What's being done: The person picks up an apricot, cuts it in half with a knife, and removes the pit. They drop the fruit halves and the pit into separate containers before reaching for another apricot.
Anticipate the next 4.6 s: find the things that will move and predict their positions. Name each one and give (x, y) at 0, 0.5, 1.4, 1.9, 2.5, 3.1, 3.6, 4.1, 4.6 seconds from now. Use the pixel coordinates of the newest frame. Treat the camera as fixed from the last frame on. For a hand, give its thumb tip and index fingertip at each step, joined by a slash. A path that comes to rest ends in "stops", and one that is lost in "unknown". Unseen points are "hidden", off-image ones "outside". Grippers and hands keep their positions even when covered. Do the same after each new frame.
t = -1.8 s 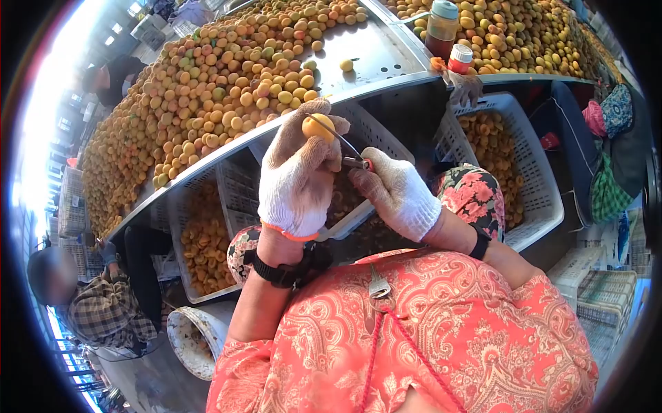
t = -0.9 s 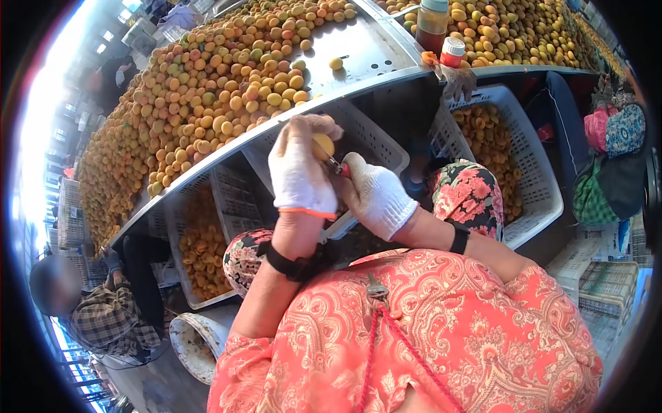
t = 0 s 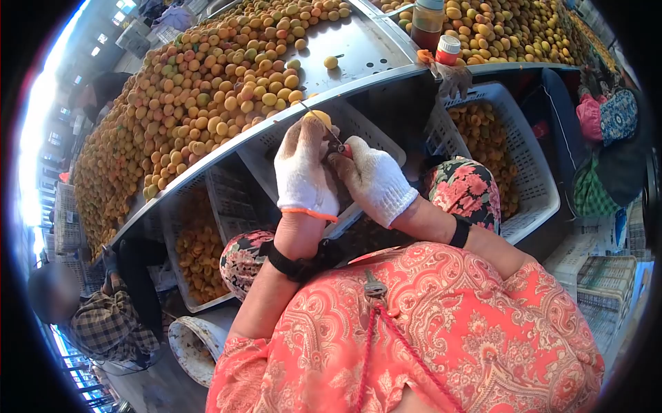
red-handled knife with curved blade: (338, 144) (338, 146) (331, 148) (350, 114) (317, 125) (334, 129) (336, 136) (443, 91) (436, 99)
orange apricot: (317, 123) (319, 133) (314, 133) (318, 137) (324, 141) (330, 166) (335, 188) (350, 164) (365, 167)
left hand: (309, 118)/(321, 116) (328, 147)/(316, 141) (297, 126)/(321, 131) (334, 147)/(333, 125) (305, 136)/(326, 130) (313, 143)/(330, 151) (332, 151)/(343, 145) (358, 176)/(359, 148) (378, 171)/(375, 155)
right hand: (336, 159)/(344, 156) (333, 163)/(344, 166) (335, 161)/(338, 156) (336, 131)/(342, 138) (314, 148)/(335, 141) (328, 153)/(330, 142) (338, 153)/(341, 147) (398, 87)/(386, 103) (391, 88)/(388, 126)

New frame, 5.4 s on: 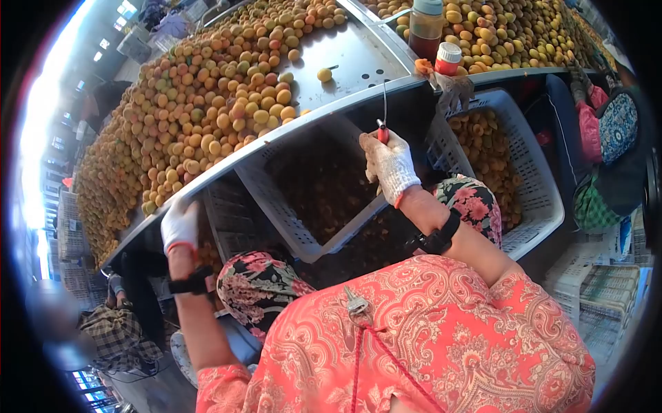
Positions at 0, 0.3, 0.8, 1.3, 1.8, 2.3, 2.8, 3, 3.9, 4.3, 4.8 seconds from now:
red-handled knife with curved blade: (384, 123) (387, 124) (391, 128) (361, 134) (338, 180) (309, 216) (312, 219) (312, 212) (321, 189) (325, 184) (341, 155)
yellow-green apricot: (324, 74) (324, 74) (323, 97) (321, 147) (277, 214) (262, 203) (271, 206) (276, 198) (299, 163) (309, 163) (286, 178)
left hand: (194, 203)/(189, 198) (184, 134)/(178, 127) (321, 91)/(327, 84) (324, 159)/(316, 123) (291, 242)/(276, 184) (273, 221)/(260, 176) (281, 221)/(265, 176) (269, 199)/(272, 168) (299, 173)/(301, 156) (301, 160)/(315, 158) (278, 176)/(299, 174)
right hand: (360, 136)/(367, 144) (365, 136)/(370, 144) (376, 139)/(379, 147) (349, 158)/(350, 151) (328, 210)/(328, 211) (312, 236)/(324, 241) (313, 241)/(324, 247) (311, 232)/(323, 230) (319, 208)/(331, 212) (324, 197)/(332, 200) (328, 189)/(337, 197)

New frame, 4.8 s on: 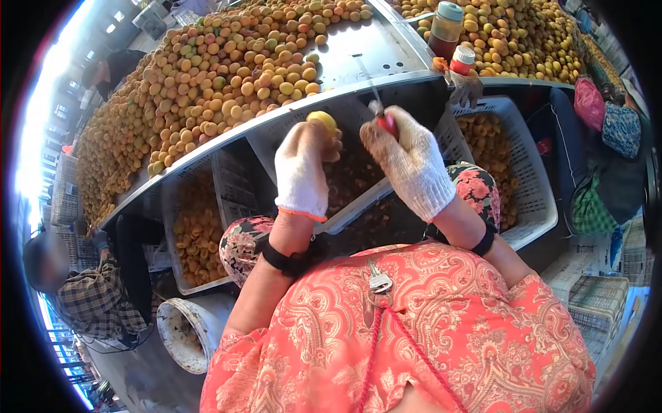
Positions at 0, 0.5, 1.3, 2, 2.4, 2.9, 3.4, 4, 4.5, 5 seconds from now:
red-handled knife with curved blade: (378, 105) (357, 108) (339, 112) (317, 135) (291, 149) (310, 128) (321, 165) (319, 167) (328, 155) (324, 154)
yellow-green apricot: (322, 124) (331, 136) (345, 154) hidden hidden (297, 152) (296, 153) (298, 153) (312, 142) (309, 144)
left hand: (315, 121)/(331, 125) (349, 142)/(357, 126) (327, 142)/(334, 132) (317, 147)/(339, 146) (301, 157)/(320, 153) (296, 153)/(305, 142) (302, 157)/(300, 145) (300, 150)/(300, 148) (303, 143)/(314, 138) (299, 144)/(313, 141)
right hand: (364, 131)/(368, 142) (349, 124)/(348, 132) (333, 121)/(335, 130) (317, 147)/(328, 149) (295, 159)/(303, 157) (320, 139)/(324, 144) (320, 178)/(328, 178) (319, 178)/(329, 173) (323, 167)/(334, 165) (324, 166)/(333, 164)

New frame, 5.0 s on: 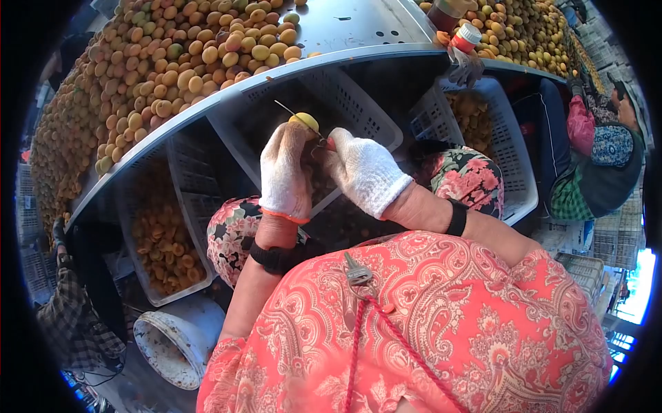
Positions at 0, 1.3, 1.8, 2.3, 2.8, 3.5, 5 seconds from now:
red-handled knife with curved blade: (322, 138) (360, 90) (400, 124) (376, 156) (405, 139) (373, 162) (338, 166)
yellow-green apricot: (303, 125) (301, 128) (303, 129) (305, 135) (286, 137) (292, 138) hidden
left hand: (291, 126)/(308, 121) (286, 126)/(303, 124) (297, 131)/(301, 120) (311, 138)/(301, 116) (271, 130)/(293, 118) (277, 126)/(290, 127) (312, 148)/(321, 137)
right hand: (324, 154)/(333, 150) (344, 109)/(351, 107) (338, 113)/(334, 111) (327, 150)/(323, 150) (343, 123)/(337, 131) (315, 153)/(313, 150) (298, 156)/(308, 152)

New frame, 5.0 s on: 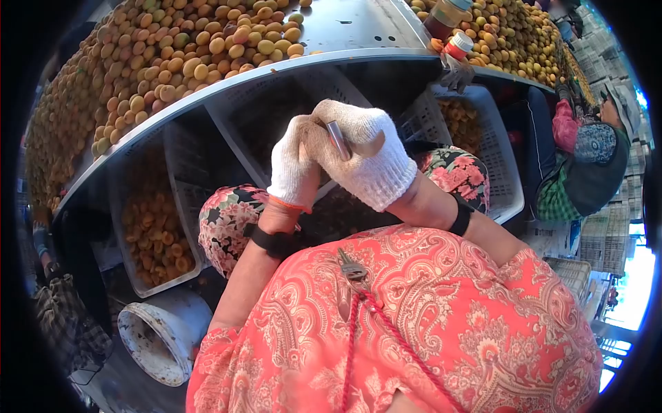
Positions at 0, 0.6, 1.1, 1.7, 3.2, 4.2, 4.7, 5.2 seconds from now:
red-handled knife with curved blade: (341, 141) (426, 83) (362, 98) (332, 122) (479, 132) (454, 91) (437, 98) (355, 140)
yellow-green apricot: hidden (321, 121) (324, 131) (186, 165) (333, 146) (369, 148) (344, 138) (339, 148)
left hand: (313, 133)/(321, 125) (304, 124)/(315, 113) (326, 141)/(326, 125) (176, 156)/(184, 153) (349, 157)/(349, 138) (389, 162)/(381, 139) (370, 142)/(375, 151) (334, 120)/(365, 154)
right hand: (306, 130)/(314, 129) (389, 55)/(374, 79) (328, 109)/(335, 114) (304, 144)/(302, 135) (437, 119)/(417, 130) (430, 66)/(440, 108) (420, 71)/(429, 101) (344, 151)/(345, 138)

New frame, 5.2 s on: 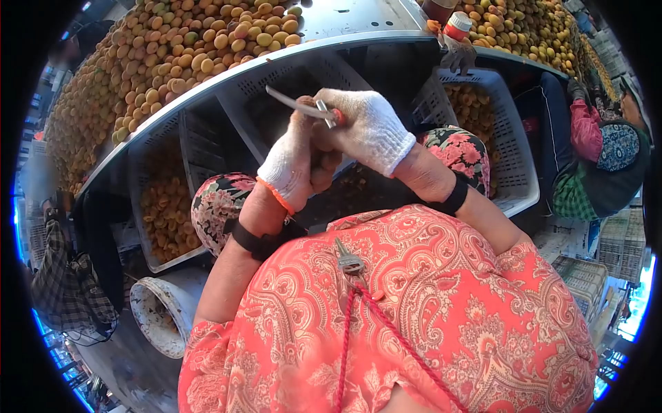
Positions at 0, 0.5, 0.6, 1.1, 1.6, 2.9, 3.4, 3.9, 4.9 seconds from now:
red-handled knife with curved blade: (325, 115) (318, 137) (316, 148) (352, 100) (345, 104) (340, 95) (341, 91) (341, 95) (347, 83)
orange apricot with red blush: hidden hidden hidden hidden (238, 27) (300, 63) (303, 61) (307, 61) (331, 55)
left hand: (301, 97)/(339, 128) (292, 113)/(307, 146) (287, 115)/(306, 143) (168, 155)/(165, 157) (234, 35)/(233, 15) (306, 69)/(307, 44) (308, 71)/(305, 37) (318, 64)/(300, 36) (334, 61)/(340, 52)
right hand: (314, 125)/(316, 113) (323, 145)/(316, 137) (314, 151)/(304, 137) (345, 115)/(349, 110) (347, 117)/(351, 112) (341, 111)/(348, 112) (342, 109)/(348, 107) (336, 111)/(346, 107) (345, 103)/(351, 91)

